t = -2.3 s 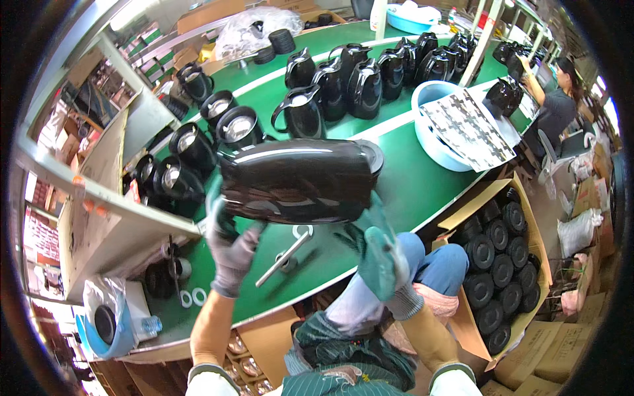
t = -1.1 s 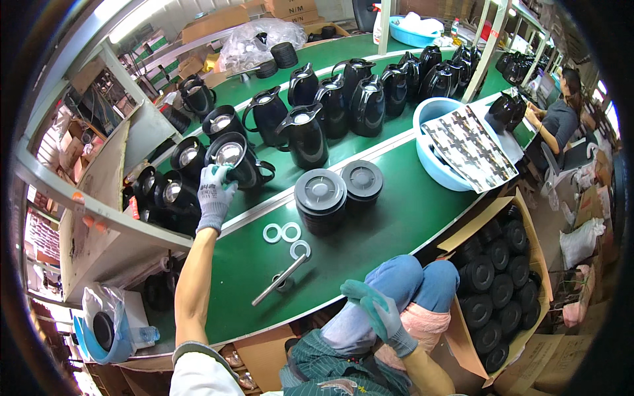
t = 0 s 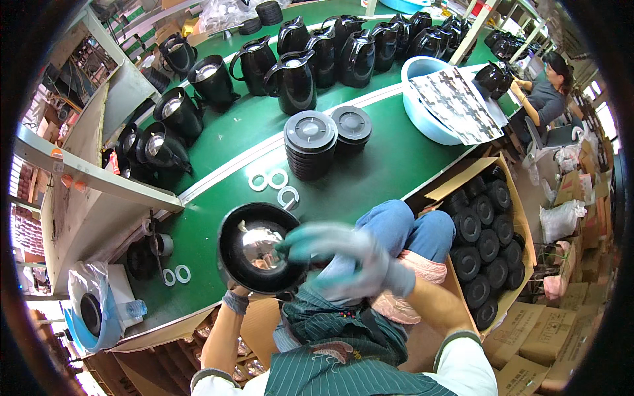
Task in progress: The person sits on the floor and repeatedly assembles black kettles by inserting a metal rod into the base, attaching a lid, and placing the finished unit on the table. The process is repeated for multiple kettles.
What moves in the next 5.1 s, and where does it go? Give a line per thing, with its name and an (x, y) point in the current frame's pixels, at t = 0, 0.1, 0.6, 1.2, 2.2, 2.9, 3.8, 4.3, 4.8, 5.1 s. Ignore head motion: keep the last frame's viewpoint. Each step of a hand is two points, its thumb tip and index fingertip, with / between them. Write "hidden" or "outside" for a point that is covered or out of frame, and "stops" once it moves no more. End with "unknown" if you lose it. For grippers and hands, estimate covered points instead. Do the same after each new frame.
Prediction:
black kettle: (262, 249) (243, 247) (281, 243) (312, 273) (307, 267) (314, 271) (373, 308) (377, 316) (371, 319) (371, 319)
round black base lid: (309, 131) (309, 131) (311, 207) (368, 266) (374, 257) (396, 284) (378, 281) (382, 294) (389, 296) (377, 290)
metal T-handle socket wrench: (290, 204) (290, 204) (290, 204) (290, 204) (290, 204) (290, 204) (262, 220) (395, 268) (389, 270) (383, 266)
left hand: (260, 258)/(264, 238) (252, 262)/(259, 243) (282, 262)/(285, 238) (279, 266)/(283, 245) (272, 267)/(269, 235) (236, 248)/(252, 238) (267, 235)/(251, 221) (380, 285)/(389, 253) (390, 295)/(377, 262) (416, 320)/(413, 268)
right hand: (319, 294)/(299, 259) (297, 190)/(304, 143) (309, 271)/(296, 183) (358, 324)/(359, 239) (372, 254)/(367, 227) (379, 330)/(406, 245) (405, 278)/(399, 269) (435, 276)/(428, 253) (398, 229)/(379, 238) (372, 233)/(357, 232)

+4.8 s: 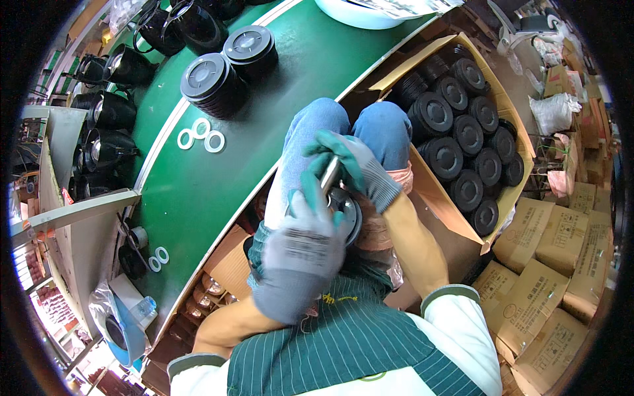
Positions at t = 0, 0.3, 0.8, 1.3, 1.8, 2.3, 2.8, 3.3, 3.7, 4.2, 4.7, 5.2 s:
black kettle: (342, 243) (342, 243) (342, 243) (342, 243) (342, 243) (342, 243) (323, 193) (114, 126) (153, 63) (161, 59) stops
black kettle: (129, 66) (129, 66) (129, 66) (129, 66) (129, 66) (129, 66) (129, 66) (129, 66) (129, 66) (127, 61) (90, 56) (199, 181)
round black base lid: (337, 216) (315, 213) (322, 224) (327, 218) (320, 222) (323, 204) (375, 181) (149, 81) hidden hidden hidden hidden
metal T-handle socket wrench: (327, 183) (312, 182) (318, 200) (321, 199) (326, 203) (296, 152) (180, 183) stops
left hand: (332, 216)/(305, 178) (372, 243)/(342, 176) (358, 253)/(309, 173) (346, 240)/(306, 164) (346, 151)/(364, 151) (243, 123)/(260, 114) (205, 196)/(171, 183) (109, 186)/(96, 183) (148, 73)/(130, 67) (122, 65)/(109, 63) (76, 84)/(72, 73) (149, 228)/(145, 204)
right hand: (324, 131)/(308, 148) (296, 146)/(282, 150) (303, 142)/(292, 145) (339, 148)/(322, 153) (366, 285)/(372, 270) (351, 255)/(375, 172) (335, 251)/(371, 172) (266, 48)/(189, 70) (282, 27)/(197, 49) (251, 137)/(266, 137) (247, 129)/(265, 132) (225, 202)/(191, 170)

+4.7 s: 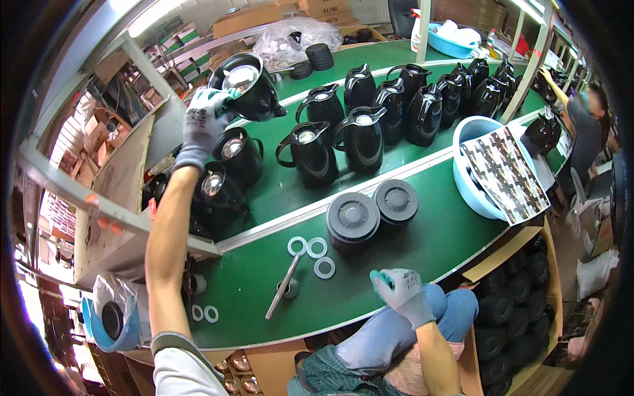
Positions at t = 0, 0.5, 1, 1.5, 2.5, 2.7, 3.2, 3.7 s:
black kettle: (248, 89) (317, 309) (326, 314) (306, 312) (337, 356) (339, 357) (341, 358) (346, 361)
round black base lid: (353, 216) (353, 216) (353, 216) (352, 212) (386, 385) (390, 387) (389, 385) (394, 386)
left hand: (228, 114)/(229, 98) (268, 332)/(282, 321) (287, 313)/(288, 297) (308, 335)/(313, 323) (333, 354)/(353, 343) (330, 346)/(349, 338) (331, 345)/(351, 335) (330, 356)/(349, 348)
right hand: (374, 278)/(385, 286) (351, 349)/(347, 323) (356, 356)/(374, 311) (335, 240)/(344, 186) outside/(375, 388) outside/(384, 392) outside/(382, 394) outside/(388, 391)

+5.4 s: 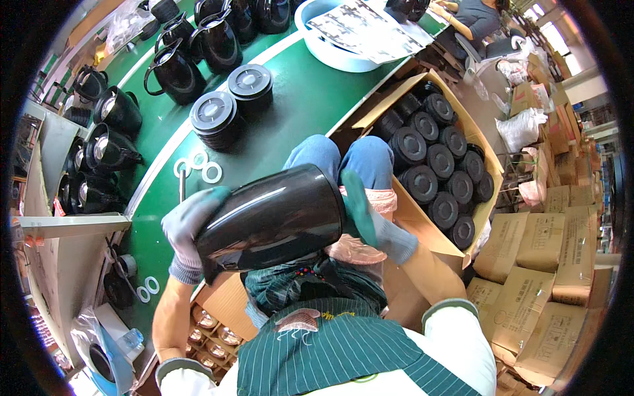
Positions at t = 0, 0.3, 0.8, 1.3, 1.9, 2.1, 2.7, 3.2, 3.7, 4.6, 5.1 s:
black kettle: (271, 220) (280, 221) (286, 209) (362, 202) (338, 231) (335, 236) (335, 251) (335, 251) (335, 251) (321, 260) (315, 263)
round black base lid: (337, 201) (347, 199) (350, 183) (343, 197) (335, 212) (333, 216) (332, 225) (329, 238) (322, 239) (315, 244) (312, 247)
round black base lid: (337, 201) (347, 199) (350, 183) (343, 197) (335, 212) (333, 216) (332, 225) (329, 238) (322, 239) (315, 244) (312, 247)
metal T-handle socket wrench: (182, 186) (182, 186) (182, 186) (182, 186) (182, 186) (201, 204) (372, 185) (373, 204) (327, 219) (335, 196) (356, 227)
left hand: (223, 214)/(220, 193) (230, 212)/(222, 190) (241, 213)/(233, 189) (321, 241)/(316, 165) (194, 203)/(168, 196) (187, 210)/(174, 202) (321, 217)/(324, 183) (326, 224)/(317, 215) (321, 193)/(325, 193) (343, 218)/(310, 211) (332, 227)/(282, 208)
right hand: (344, 200)/(327, 179) (347, 207)/(336, 168) (360, 207)/(344, 164) (385, 184)/(372, 163) (343, 238)/(335, 187) (332, 244)/(335, 175) (393, 179)/(355, 166) (370, 200)/(342, 191) (384, 235)/(371, 252) (325, 313)/(316, 283) (356, 204)/(327, 183)

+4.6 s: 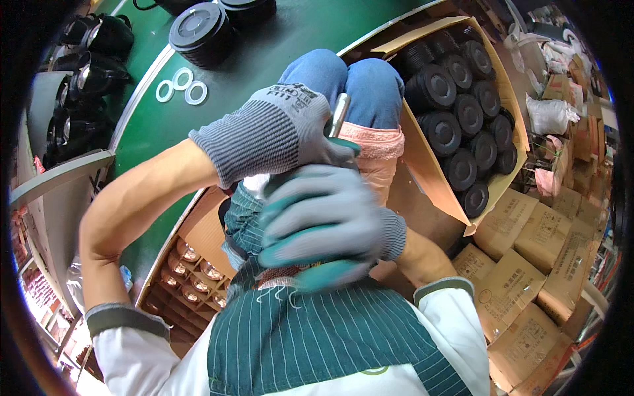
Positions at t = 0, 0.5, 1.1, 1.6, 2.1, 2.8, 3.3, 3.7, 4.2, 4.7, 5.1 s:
round black base lid: (305, 186) (302, 187) (306, 195) (308, 192) (305, 201) (325, 170) (341, 187) (320, 188) (335, 193) (341, 197) (327, 191)
round black base lid: (305, 186) (302, 187) (306, 195) (308, 192) (305, 201) (325, 170) (341, 187) (320, 188) (335, 193) (341, 197) (327, 191)
metal T-handle socket wrench: (334, 129) (322, 157) (334, 173) (324, 175) (337, 199) (250, 57) (360, 156) (348, 162) (366, 171) (355, 162) (341, 168)
left hand: (344, 158)/(303, 142) (329, 166)/(268, 136) (334, 191)/(325, 139) (319, 190)/(311, 138) (316, 220)/(339, 180) (237, 67)/(247, 64) (327, 185)/(316, 149) (313, 187)/(293, 148) (330, 166)/(317, 149) (350, 177)/(331, 153) (332, 154)/(329, 156)
right hand: (297, 295)/(292, 250) (364, 143)/(330, 109) (367, 116)/(343, 118) (390, 170)/(362, 174) (339, 299)/(347, 275) (455, 139)/(417, 100) (390, 116)/(350, 102) (349, 103)/(319, 101) (384, 141)/(360, 129) (393, 145)/(373, 149) (421, 167)/(398, 207)

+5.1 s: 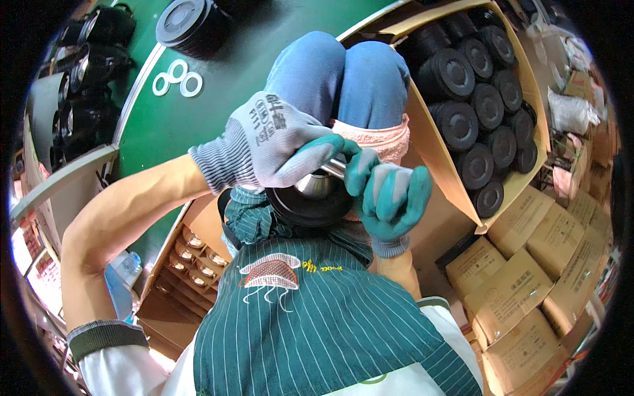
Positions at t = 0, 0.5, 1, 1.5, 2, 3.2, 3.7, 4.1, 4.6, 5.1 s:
black kettle: (309, 213) (309, 213) (309, 213) (309, 213) (309, 213) (266, 196) (184, 121) hidden outside outside
black kettle: (107, 26) (107, 26) (107, 26) (107, 26) (107, 26) (107, 26) (107, 26) (107, 26) (107, 26) (99, 3)
round black base lid: (311, 191) (315, 198) (302, 198) (296, 180) (301, 196) (288, 190) (259, 68) hidden hidden hidden
round black base lid: (311, 191) (315, 198) (302, 198) (296, 180) (301, 196) (288, 190) (259, 68) hidden hidden hidden
metal T-handle socket wrench: (322, 170) (317, 170) (312, 169) (307, 169) (265, 123) (152, 148) stops
left hand: (319, 151)/(320, 150) (331, 171)/(322, 150) (327, 173)/(322, 152) (324, 168)/(322, 149) (261, 133)/(255, 97) (214, 188)/(191, 166) (192, 184)/(119, 181) unknown
right hand: (421, 171)/(392, 211) (380, 258)/(393, 224) (374, 253)/(376, 241) (322, 276)/(323, 267) (355, 281)/(326, 249) (289, 261)/(266, 203) (293, 56)/(272, 63) (290, 16)/(259, 21) (322, 66)/(290, 67) (308, 42)/(274, 49)

